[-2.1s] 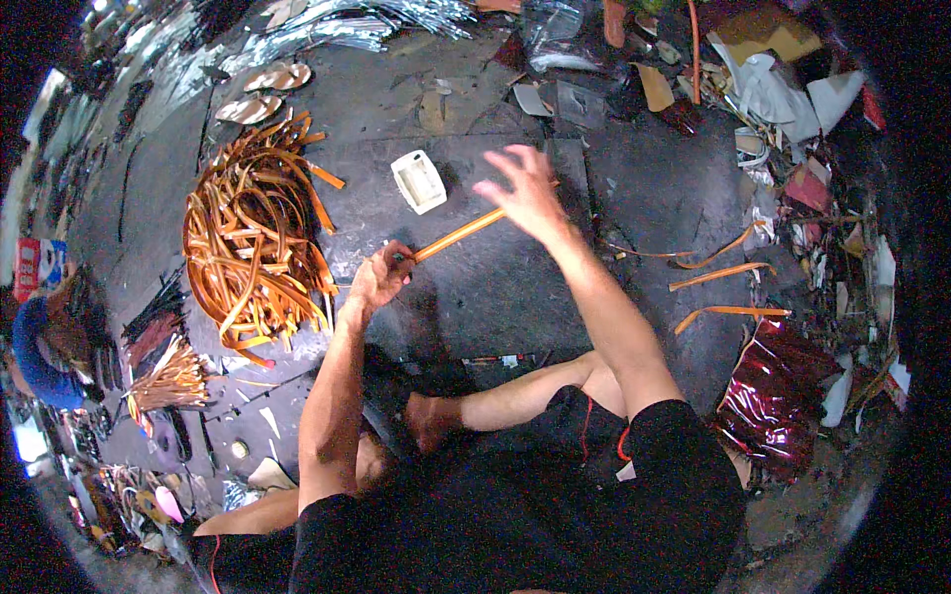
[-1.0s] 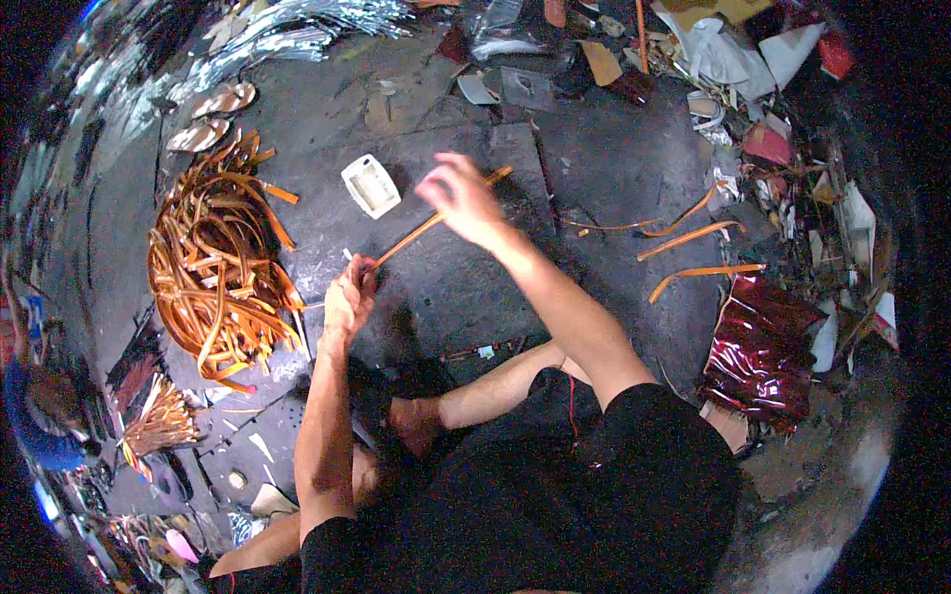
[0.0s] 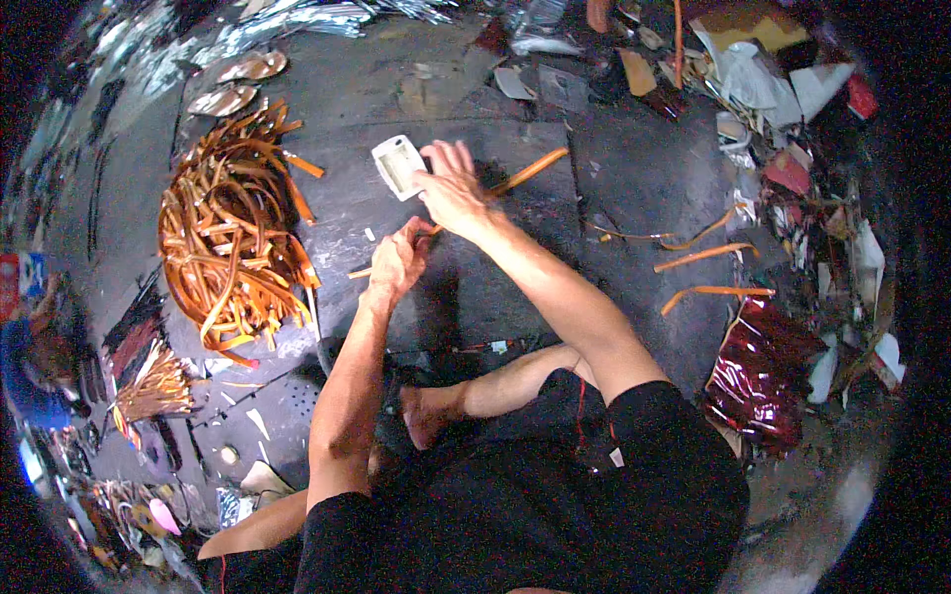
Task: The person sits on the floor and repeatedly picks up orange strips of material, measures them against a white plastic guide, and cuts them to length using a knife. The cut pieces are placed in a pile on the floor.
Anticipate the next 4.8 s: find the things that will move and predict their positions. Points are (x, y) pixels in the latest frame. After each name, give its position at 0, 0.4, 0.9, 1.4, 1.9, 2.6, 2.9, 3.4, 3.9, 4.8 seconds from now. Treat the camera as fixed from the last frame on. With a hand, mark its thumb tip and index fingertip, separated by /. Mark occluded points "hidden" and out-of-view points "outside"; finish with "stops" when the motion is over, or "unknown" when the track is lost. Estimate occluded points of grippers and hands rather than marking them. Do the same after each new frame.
orange strip: (475, 205) (480, 197) (462, 208) (490, 191) (745, 123) (688, 210) stops
orange strip: hidden hidden hidden hidden hidden hidden hidden hidden (123, 196) (464, 215)
left hand: (422, 242)/(423, 232) (439, 227)/(438, 221) (343, 270)/(344, 268) (395, 259)/(392, 249) (753, 99)/(745, 95) (653, 209)/(645, 199) (536, 163)/(518, 164) (177, 235)/(173, 236) (109, 217)/(115, 221) (417, 235)/(410, 238)
right hand: (420, 192)/(417, 174) (520, 193)/(521, 164) (393, 287)/(380, 257) (454, 289)/(443, 273) (487, 235)/(485, 221) (518, 226)/(505, 213) (495, 233)/(496, 210) (482, 250)/(489, 211) (470, 239)/(467, 206) (526, 175)/(530, 153)

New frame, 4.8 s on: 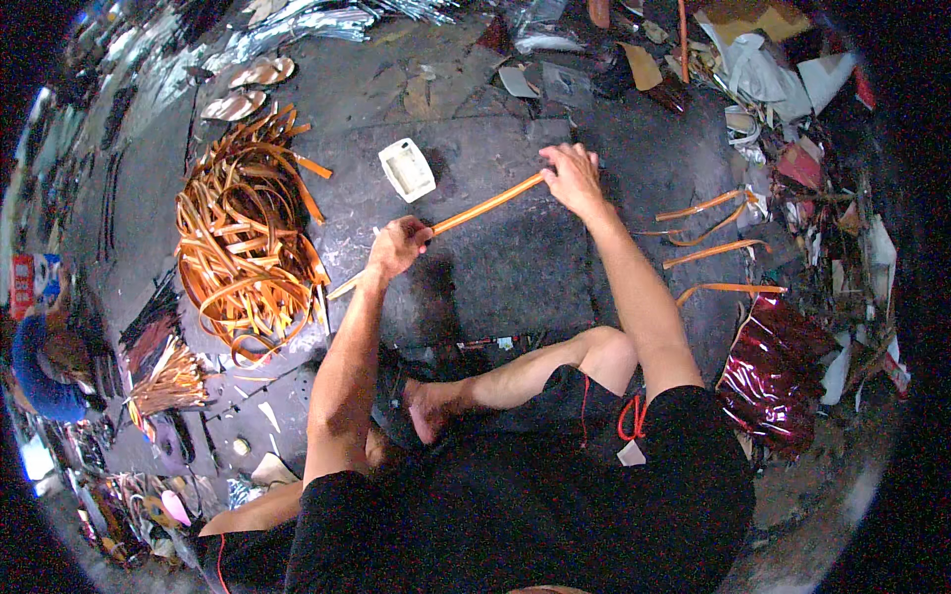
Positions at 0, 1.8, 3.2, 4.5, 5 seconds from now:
orange strip: (473, 212) (493, 196) (483, 182) (500, 181) (522, 169)
left hand: (427, 232)/(420, 235) (450, 242)/(443, 237) (403, 242)/(401, 236) (414, 240)/(410, 230) (409, 248)/(409, 239)
right hand: (534, 172)/(538, 150) (414, 215)/(429, 190) (403, 203)/(409, 171) (442, 287)/(434, 271) (460, 267)/(457, 253)

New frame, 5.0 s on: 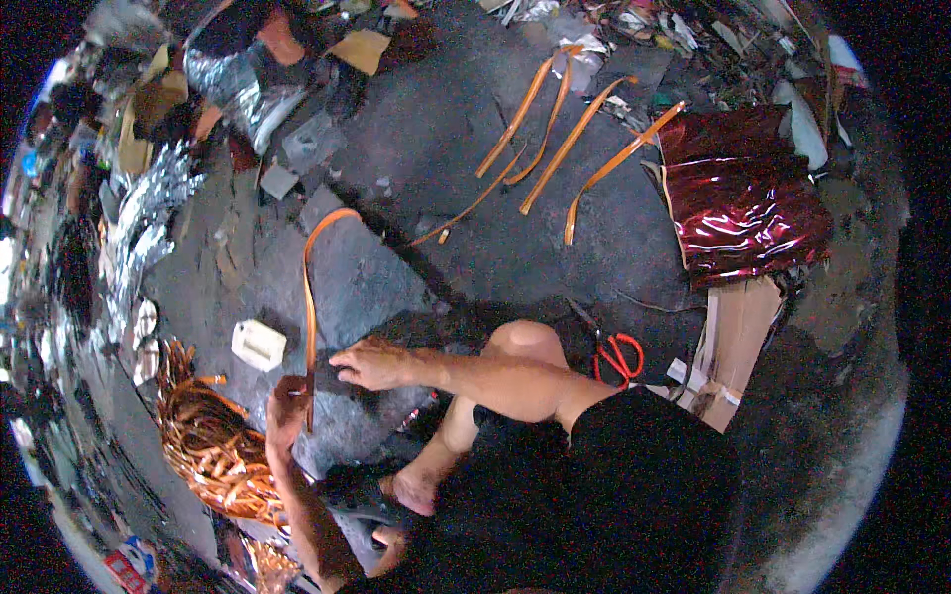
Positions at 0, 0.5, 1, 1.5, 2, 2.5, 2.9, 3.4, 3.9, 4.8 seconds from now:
orange strip: (308, 278) (440, 2) (501, 73) (486, 84) stops
orange strip: hidden hidden hidden hidden hidden hidden hidden (123, 468) (305, 412) (327, 342)
left hand: (304, 392)/(301, 384) outside (450, 136)/(439, 126) (264, 358)/(255, 343) (187, 472)/(190, 477) (182, 470)/(185, 472) (179, 439)/(184, 444) (120, 482)/(127, 482) (272, 438)/(279, 442) (322, 369)/(318, 359)
right hand: (344, 379)/(339, 365) (344, 319)/(342, 298) (354, 312)/(351, 299) (342, 354)/(324, 317) (352, 338)/(337, 300) (349, 334)/(339, 306) (355, 327)/(345, 300) (326, 352)/(311, 326) (315, 403)/(293, 396) (271, 373)/(257, 335)

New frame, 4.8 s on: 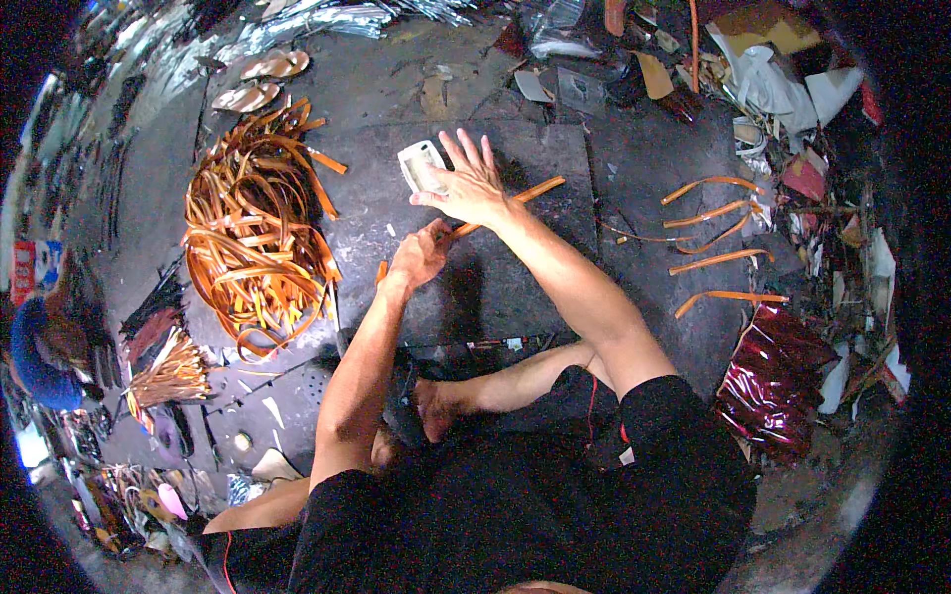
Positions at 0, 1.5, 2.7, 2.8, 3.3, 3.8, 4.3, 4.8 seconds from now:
orange strip: (470, 227) (507, 210) (507, 208) (504, 212) (493, 212) (515, 202) (744, 120) (758, 122)
left hand: (443, 243)/(446, 232) (459, 239)/(458, 231) (411, 253)/(410, 256) (400, 255)/(401, 255) (386, 259)/(379, 260) (420, 249)/(416, 242) (730, 77)/(717, 78) (761, 115)/(757, 122)
right hand: (418, 204)/(430, 165) (451, 195)/(448, 184) (430, 207)/(445, 186) (441, 190)/(458, 180) (446, 262)/(446, 230) (453, 288)/(449, 266) (520, 231)/(517, 215) (554, 217)/(553, 205)

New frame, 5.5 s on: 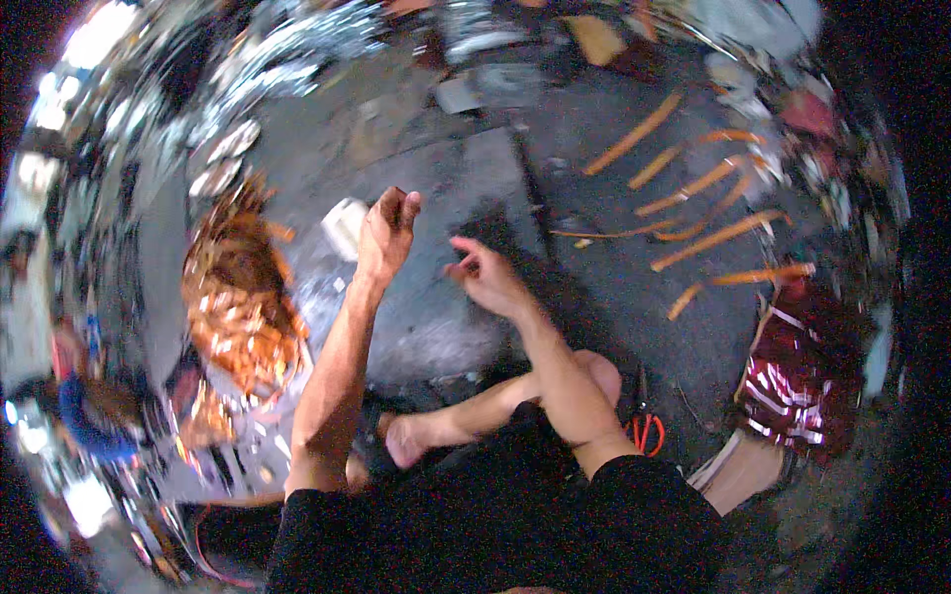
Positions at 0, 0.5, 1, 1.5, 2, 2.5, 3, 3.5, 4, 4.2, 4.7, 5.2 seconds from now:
orange strip: hidden hidden (187, 299) (158, 310) (308, 310) (429, 247) (423, 260) (435, 245) (421, 258) (448, 238) (458, 233) (450, 240)
left hand: (417, 195)/(407, 202) (196, 301)/(195, 314) (174, 302)/(179, 310) (139, 319)/(143, 321) (281, 305)/(280, 304) (384, 285)/(386, 286) (396, 285)/(400, 276) (389, 291)/(393, 281) (382, 291)/(387, 286) (409, 278)/(414, 273) (420, 278)/(423, 275) (397, 284)/(399, 280)
right hand: (448, 272)/(454, 242) (460, 260)/(468, 228) (468, 255)/(473, 225) (460, 257)/(463, 229) (309, 300)/(296, 267) (477, 195)/(479, 163) (360, 259)/(367, 218) (494, 207)/(492, 183) (406, 298)/(402, 271) (390, 256)/(387, 230) (370, 257)/(379, 241) (452, 272)/(446, 242)

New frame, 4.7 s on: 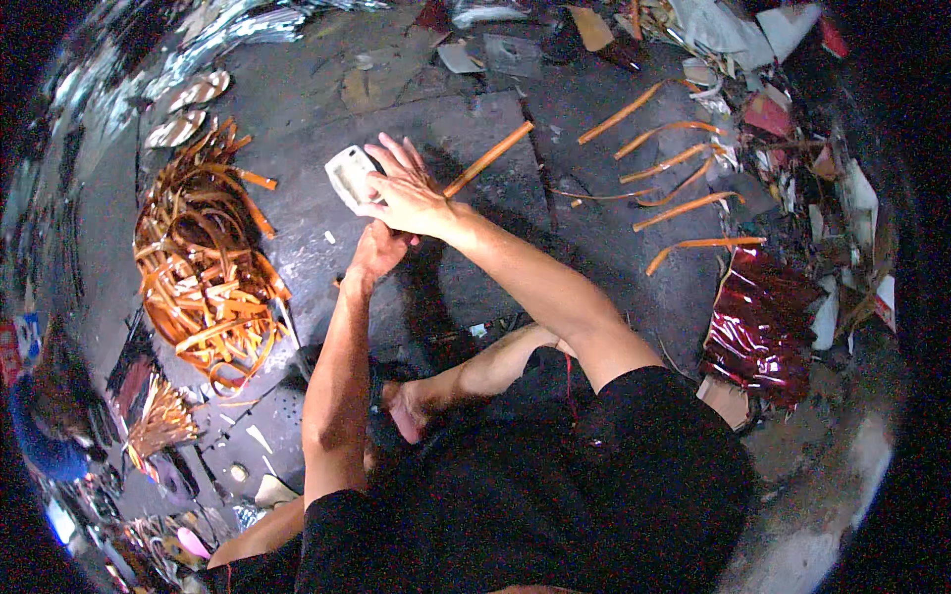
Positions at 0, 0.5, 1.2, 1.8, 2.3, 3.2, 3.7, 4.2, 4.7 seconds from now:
orange strip: (452, 189) (445, 194) (446, 189) (437, 197) (427, 207) (436, 203) (465, 164) (680, 43) (629, 72)
left hand: (410, 233)/(411, 231) (386, 240)/(384, 238) (357, 264)/(359, 259) (351, 264)/(350, 262) (346, 244)/(347, 236) (371, 253)/(373, 247) (404, 196)/(419, 185) outside (580, 101)/(569, 92)
right hand: (366, 208)/(376, 191) (448, 226)/(441, 196) (354, 217)/(366, 189) (424, 246)/(414, 211) (358, 294)/(344, 274) (369, 300)/(365, 289) (464, 257)/(453, 249) (488, 188)/(486, 180) (489, 195)/(487, 184)

